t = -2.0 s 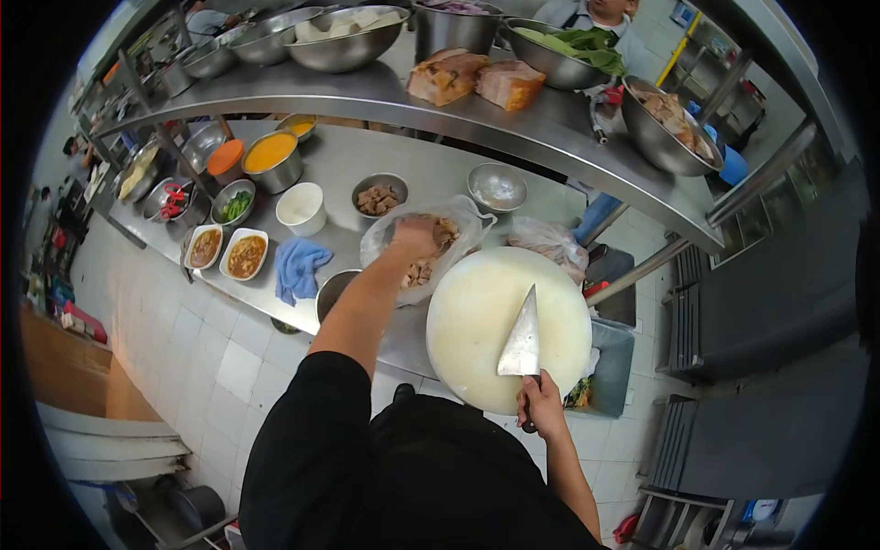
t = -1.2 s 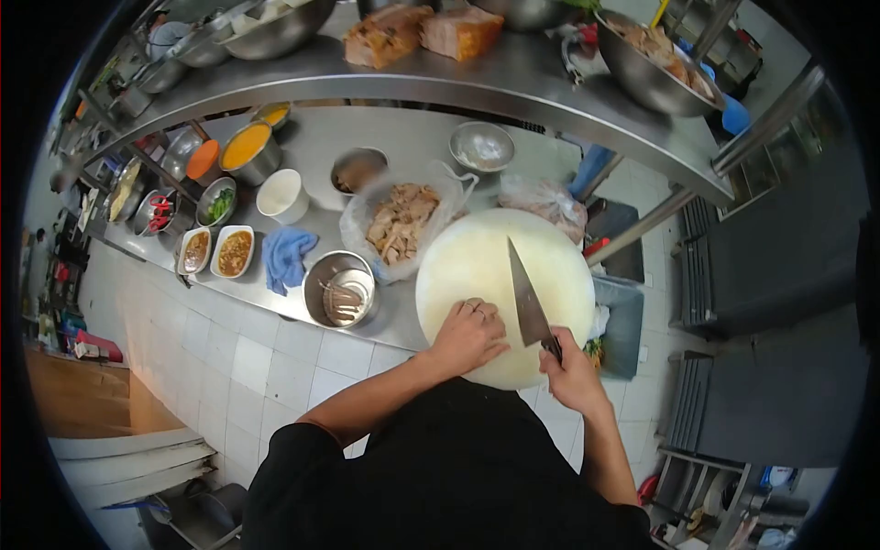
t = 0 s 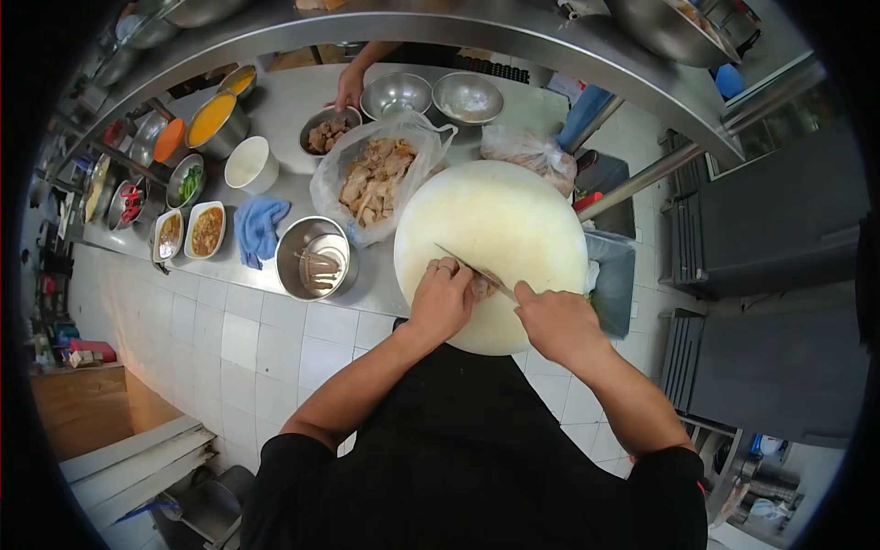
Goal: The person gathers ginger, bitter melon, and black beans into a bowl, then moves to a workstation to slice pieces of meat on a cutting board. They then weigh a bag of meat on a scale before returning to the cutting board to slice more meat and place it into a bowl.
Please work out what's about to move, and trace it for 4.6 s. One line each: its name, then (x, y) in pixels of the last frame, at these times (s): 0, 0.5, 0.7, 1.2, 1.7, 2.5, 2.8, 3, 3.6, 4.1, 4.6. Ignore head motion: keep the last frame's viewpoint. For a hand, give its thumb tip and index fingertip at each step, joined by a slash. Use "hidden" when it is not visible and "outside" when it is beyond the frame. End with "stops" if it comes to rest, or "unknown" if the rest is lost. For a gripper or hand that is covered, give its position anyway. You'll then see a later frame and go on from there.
chef's knife with black handle: (487, 276) (481, 270) (483, 278) (475, 272) (473, 279) (519, 289) (447, 274) (359, 264) (554, 258) (549, 251) (549, 251)
piece of cooked meat: (480, 286) (475, 286) (483, 276) (472, 286) (478, 273) (493, 268) (432, 257) (338, 249) (317, 270) stops
left hand: (466, 286)/(467, 278) (461, 285)/(465, 278) (459, 286)/(463, 281) (456, 287)/(460, 286) (453, 286)/(459, 285) (497, 288)/(483, 247) (443, 269)/(428, 237) (345, 262)/(323, 233) (485, 273)/(495, 262) (333, 228)/(339, 214) (394, 152)/(397, 144)
right hand: (517, 311)/(533, 299) (513, 298)/(524, 286) (510, 305)/(524, 294) (503, 297)/(513, 283) (497, 303)/(509, 292) (535, 312)/(536, 314) (462, 303)/(473, 300) (389, 292)/(402, 280) (553, 283)/(552, 288) (549, 283)/(549, 289) (546, 285)/(547, 288)

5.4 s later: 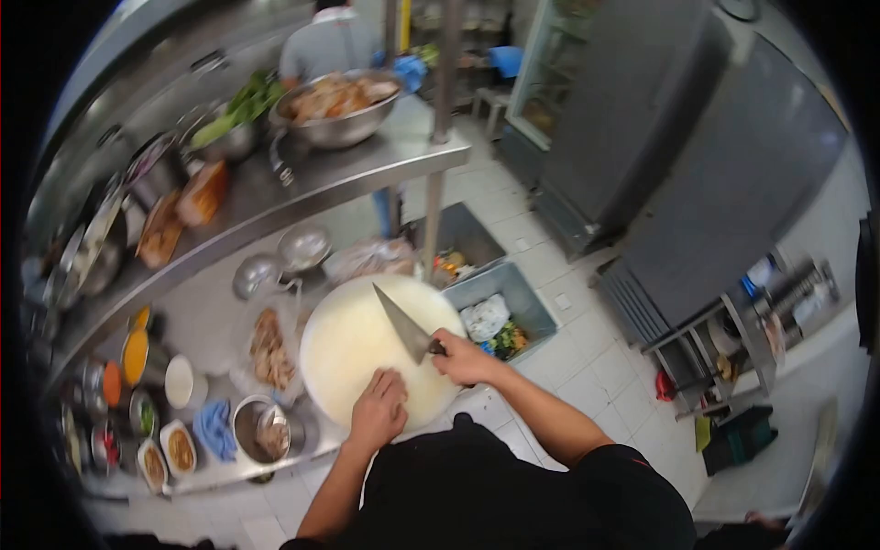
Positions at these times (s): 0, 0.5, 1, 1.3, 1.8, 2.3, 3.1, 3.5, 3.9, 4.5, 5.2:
chef's knife with black handle: (410, 331) (398, 372) (387, 368) (382, 371) (389, 370) (384, 378) (381, 369) (383, 370) (387, 372) (382, 379) (382, 385)
left hand: (397, 399)/(402, 385) (387, 388)/(388, 378) (387, 389)/(387, 380) (386, 389)/(384, 382) (385, 390)/(383, 385) (384, 391)/(384, 387) (385, 393)/(383, 388) (384, 395)/(384, 390) stops
right hand: (433, 360)/(430, 345) (441, 381)/(437, 370) (426, 372)/(426, 365) (423, 373)/(425, 365) (421, 374)/(426, 362) (420, 382)/(425, 370) (415, 377)/(418, 365) (413, 378)/(420, 365) (422, 375)/(425, 366) (421, 382)/(424, 372) (416, 391)/(423, 377)

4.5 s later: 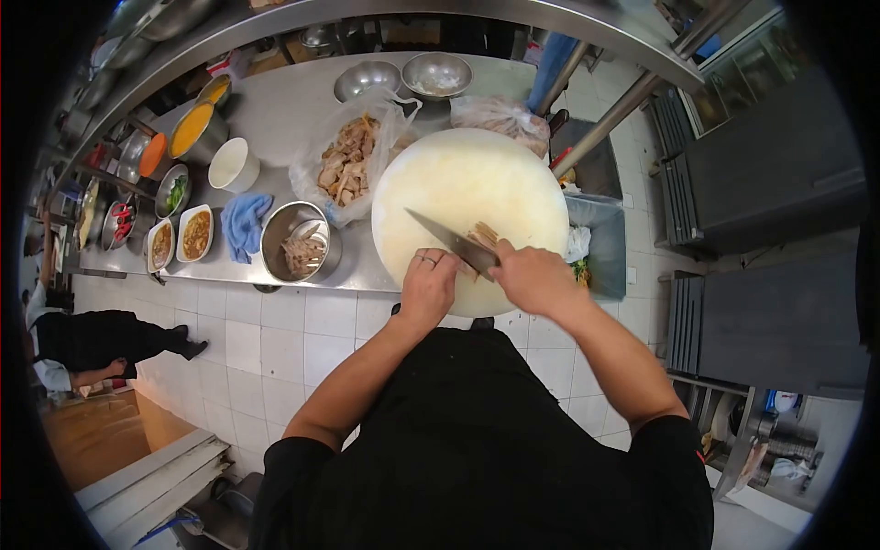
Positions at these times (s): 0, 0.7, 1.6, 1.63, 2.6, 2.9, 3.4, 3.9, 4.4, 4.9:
chef's knife with black handle: (465, 247) (462, 254) (498, 234) (491, 244) (349, 256) (417, 236) (468, 232) (472, 230) (498, 210) (462, 243)
piece of cooked meat: hidden hidden hidden hidden hidden hidden hidden (346, 158) (448, 229) (457, 251)
left hand: (452, 267)/(456, 263) (446, 271)/(454, 265) (449, 270)/(451, 250) (450, 270)/(452, 248) (316, 226)/(308, 217) (316, 201)/(312, 192) (373, 139)/(365, 129) (350, 153)/(347, 159) (448, 246)/(459, 238) (444, 251)/(446, 246)
right hand: (505, 274)/(513, 265) (496, 281)/(510, 269) (529, 277)/(543, 271) (523, 283)/(537, 275) (378, 288)/(385, 289) (437, 274)/(442, 278) (477, 271)/(480, 277) (478, 271)/(479, 275) (516, 261)/(523, 254) (495, 271)/(510, 261)

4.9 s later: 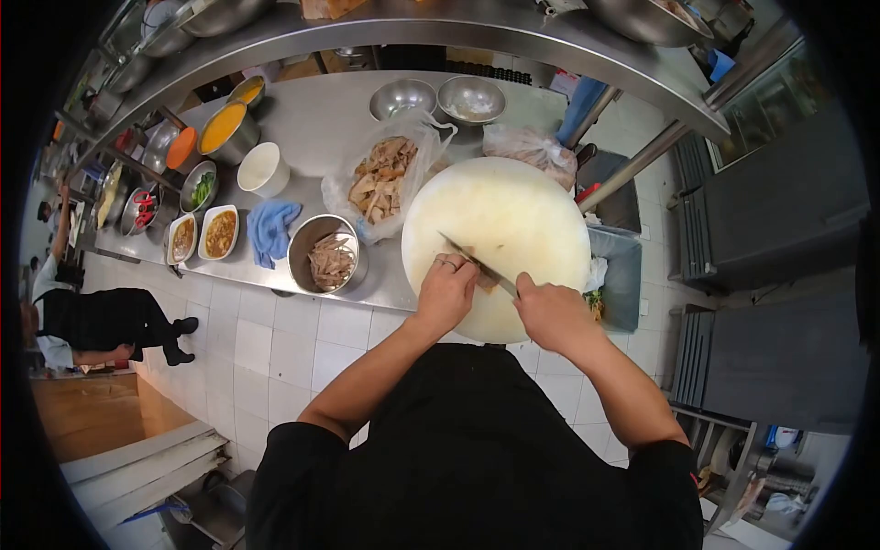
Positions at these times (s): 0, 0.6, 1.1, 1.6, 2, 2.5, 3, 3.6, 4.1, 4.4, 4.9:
chef's knife with black handle: (491, 272) (495, 270) (491, 279) (497, 280) (509, 278) (507, 291) (401, 258) (489, 251) stops
left hand: (471, 278)/(474, 273) (470, 277)/(471, 274) (466, 281)/(470, 279) (466, 282)/(471, 279) (460, 276)/(450, 244) (504, 283)/(488, 248) (339, 228)/(331, 214) (397, 157)/(392, 138) (379, 169)/(373, 155) (407, 152)/(398, 145) (380, 167)/(376, 168)
right hand: (521, 302)/(535, 293) (523, 297)/(538, 287) (521, 305)/(537, 296) (526, 305)/(541, 295) (540, 297)/(550, 298) (514, 314)/(517, 321) (425, 299)/(427, 293) (495, 298)/(496, 294) stops

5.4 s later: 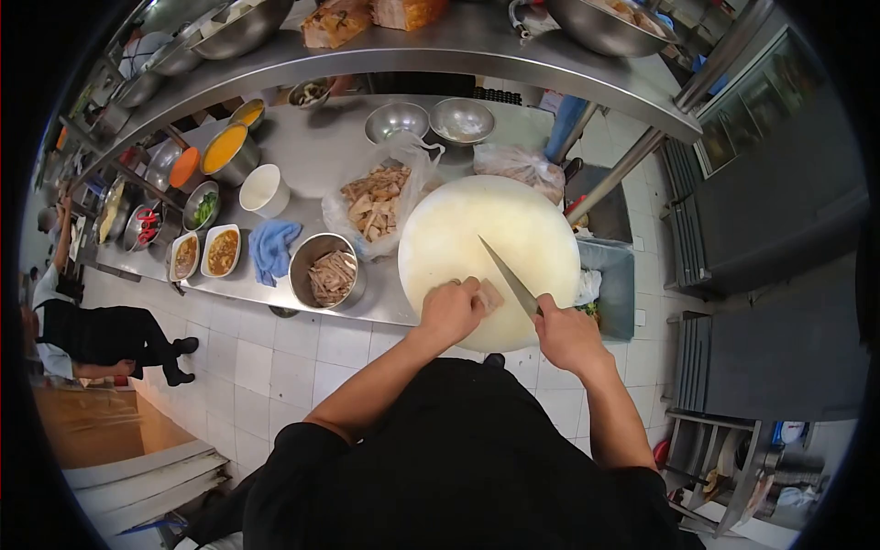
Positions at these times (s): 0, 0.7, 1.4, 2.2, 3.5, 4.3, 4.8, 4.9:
chef's knife with black handle: (516, 282) (504, 286) (495, 294) (486, 290) (476, 297) (474, 287) (474, 303) (471, 299)
left hand: (473, 301)/(474, 287) (481, 300)/(484, 291) (475, 303)/(478, 296) (473, 306)/(475, 299) (465, 308)/(469, 306) (460, 310)/(466, 308) stops
right hand: (538, 315)/(548, 308) (526, 309)/(539, 301) (521, 319)/(535, 308) (512, 315)/(525, 305) (507, 321)/(516, 304) (502, 309)/(510, 297) (502, 324)/(506, 298) (498, 320)/(506, 300)

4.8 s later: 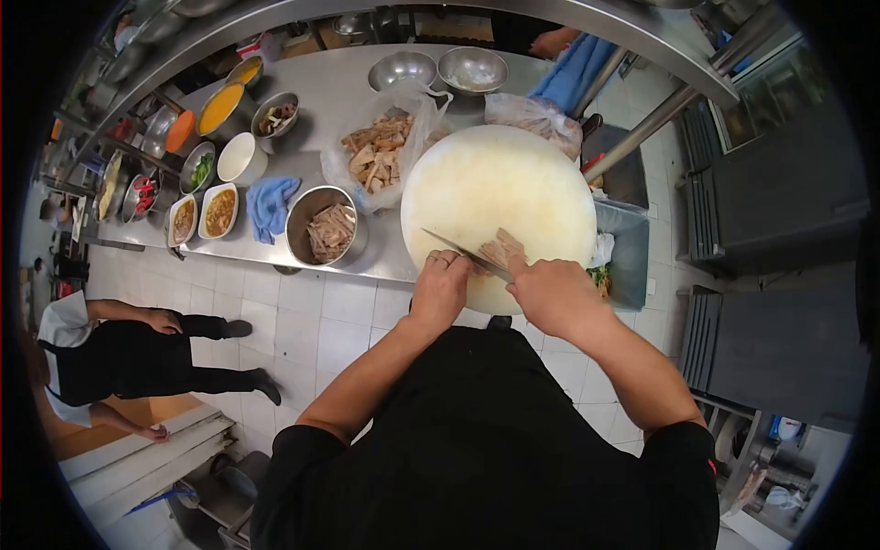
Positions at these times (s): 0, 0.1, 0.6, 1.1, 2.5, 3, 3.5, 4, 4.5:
chef's knife with black handle: (481, 261) (478, 257) (480, 257) (557, 255) (497, 223) (496, 220) (512, 222) (503, 242) (495, 223)
piece of cooked meat: hidden hidden hidden hidden hidden hidden (463, 217) (488, 249) (487, 246)
left hand: (463, 270)/(470, 267) (463, 272)/(470, 269) (460, 271)/(467, 268) (472, 271)/(472, 244) (402, 143)/(403, 125) (380, 125)/(376, 126) (480, 249)/(476, 232) (476, 236)/(480, 228) (474, 237)/(477, 231)
right hand: (511, 285)/(517, 257) (507, 281)/(516, 259) (509, 282)/(517, 266) (573, 277)/(571, 287) (497, 261)/(496, 266) (495, 260)/(495, 265) (529, 271)/(535, 257) (530, 275)/(541, 267) (522, 255)/(535, 249)

